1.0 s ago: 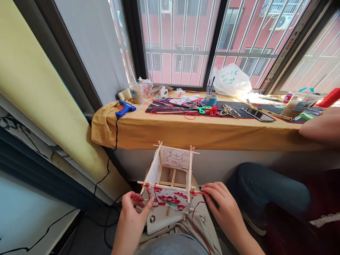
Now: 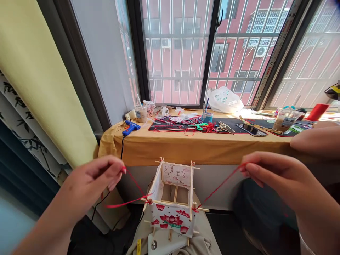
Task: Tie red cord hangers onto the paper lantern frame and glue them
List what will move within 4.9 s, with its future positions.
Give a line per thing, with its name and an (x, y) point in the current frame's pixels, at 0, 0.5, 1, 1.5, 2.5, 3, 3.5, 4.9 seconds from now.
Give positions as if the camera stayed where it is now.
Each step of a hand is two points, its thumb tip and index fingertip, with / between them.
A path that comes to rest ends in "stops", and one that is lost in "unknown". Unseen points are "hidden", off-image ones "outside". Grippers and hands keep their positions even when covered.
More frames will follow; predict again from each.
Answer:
paper lantern with wooden frame: (173, 200) (174, 201) (174, 203) (174, 201) (168, 206) (168, 204) (168, 204) (166, 207)
red hanger cords: (219, 187) (178, 141) (177, 135) (172, 145) (154, 138) (173, 133) (166, 125) (173, 133)
left hand: (121, 163)/(119, 174) (178, 115)/(174, 116) (180, 101)/(176, 106) (177, 117)/(172, 121) (150, 81)/(155, 85) (172, 97)/(174, 99) (167, 86)/(159, 90) (167, 85)/(171, 85)
right hand: (243, 166)/(238, 170) (174, 116)/(185, 126) (175, 103)/(177, 114) (167, 118)/(175, 123) (174, 193)/(171, 193) (173, 102)/(171, 99) (175, 118)/(173, 122) (169, 93)/(169, 101)

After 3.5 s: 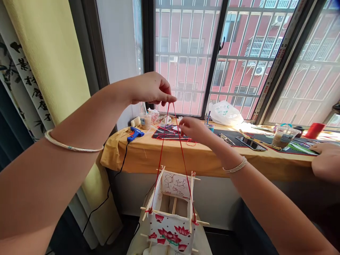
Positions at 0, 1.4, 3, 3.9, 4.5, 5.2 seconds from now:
paper lantern with wooden frame: (172, 212) (171, 214) (174, 201) (172, 210) (172, 216) (173, 215)
red hanger cords: (172, 135) (180, 143) (180, 135) (172, 134) (175, 136) (176, 133)
left hand: (178, 102)/(170, 105) (178, 101)/(180, 101) unknown
right hand: (180, 128)/(179, 132) (178, 108)/(178, 114) (178, 104)/(177, 112) (167, 104)/(170, 115) (173, 101)/(172, 109) (176, 101)/(178, 110)

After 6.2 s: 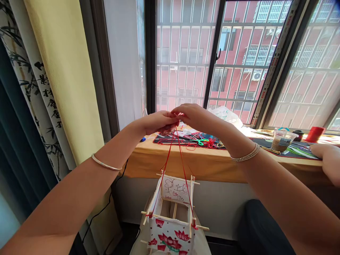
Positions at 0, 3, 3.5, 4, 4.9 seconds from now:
paper lantern with wooden frame: (172, 215) hidden (181, 207) stops
red hanger cords: (176, 147) hidden (195, 204) (183, 224) (181, 233)
wooden handle stick: hidden (175, 160) (178, 194) (181, 240) (175, 254)
left hand: (182, 119)/(177, 127) (164, 171)/(161, 179) unknown

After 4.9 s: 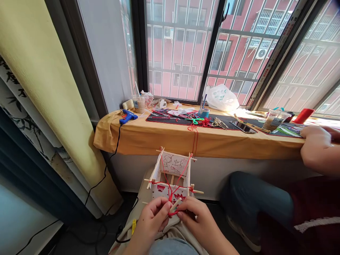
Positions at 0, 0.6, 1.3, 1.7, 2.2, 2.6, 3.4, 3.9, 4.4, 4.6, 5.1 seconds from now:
red hanger cords: (172, 198) (170, 202) (165, 192) (169, 187) (169, 190) (169, 191) (163, 188) (167, 198) (163, 200) (165, 201) (167, 201)
wooden handle stick: (166, 215) (150, 228) (128, 210) (130, 202) (134, 199) (139, 198) (134, 199) (150, 209) (160, 219) (161, 221) (151, 214)
left hand: (173, 202)/(171, 213) (176, 221)/(174, 227) (162, 199)/(164, 203) (164, 199)/(167, 202) (163, 202)/(168, 197) (167, 207)/(171, 203) (160, 204)/(165, 205) (166, 203)/(166, 206) (163, 212)/(164, 213) (167, 213)/(165, 217) (169, 210)/(169, 221)
right hand: (177, 212)/(176, 217) (172, 216)/(172, 216) (169, 194)/(166, 200) (167, 193)/(167, 198) (166, 196)/(168, 201) (164, 200)/(170, 203) (165, 205)/(168, 202) (167, 196)/(168, 199) (164, 209)/(168, 214) (169, 218)/(173, 224) (175, 211)/(177, 217)

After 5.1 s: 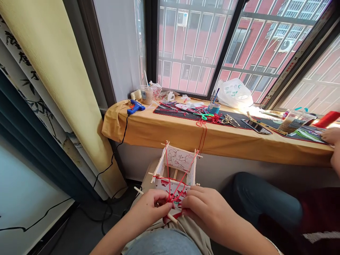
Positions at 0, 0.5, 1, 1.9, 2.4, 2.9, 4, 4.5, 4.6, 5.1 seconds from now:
red hanger cords: (172, 196) (169, 180) (161, 171) (164, 193) (165, 212) (173, 210) (179, 216) (180, 215) (177, 212) (185, 210)
wooden handle stick: (155, 205) (131, 172) (89, 176) (132, 196) (142, 209) (155, 223) (181, 217) (152, 223) (148, 223) (163, 227)
left hand: (174, 204)/(173, 214) (171, 189)/(173, 190) (155, 176)/(158, 173) (159, 197)/(157, 205) (168, 209)/(159, 221) (178, 220)/(164, 238) (189, 206)/(183, 220) (197, 242)/(181, 249) (193, 243)/(181, 251) (178, 201)/(182, 221)
right hand: (181, 207)/(183, 212) (175, 182)/(177, 185) (169, 168)/(171, 170) (160, 215)/(155, 213) (174, 241)/(172, 249) (184, 209)/(172, 218) unknown

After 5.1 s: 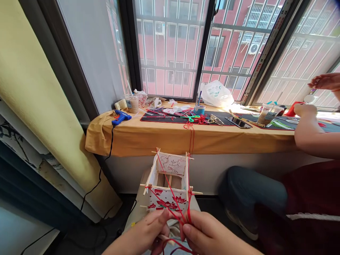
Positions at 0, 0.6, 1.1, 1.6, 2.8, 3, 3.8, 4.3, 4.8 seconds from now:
paper lantern with wooden frame: (169, 184) (172, 186) (175, 192) (173, 183) (167, 190) (165, 186) (166, 182) (168, 185) (167, 187)
red hanger cords: (178, 216) (207, 163) (204, 132) (186, 120) (160, 138) (162, 145) (170, 117) (167, 110) (166, 109)
wooden handle stick: (158, 239) (144, 212) (158, 168) (160, 125) (81, 40) (27, 86) (157, 141) (154, 111) (152, 112)
left hand: (170, 208)/(178, 228) (159, 192)/(162, 207) (177, 154)/(178, 156) (202, 106)/(193, 120) (103, 3)/(144, 41) (96, 89)/(106, 78) (175, 133)/(178, 131) (176, 102)/(167, 116) (174, 101)/(163, 117)
right hand: (179, 221)/(184, 237) (208, 161)/(222, 181) (208, 126)/(223, 136) (177, 92)/(186, 99) (152, 140)/(154, 148) (155, 132)/(158, 142) (163, 81)/(166, 95) (172, 106)/(164, 113) (189, 156)/(188, 157)

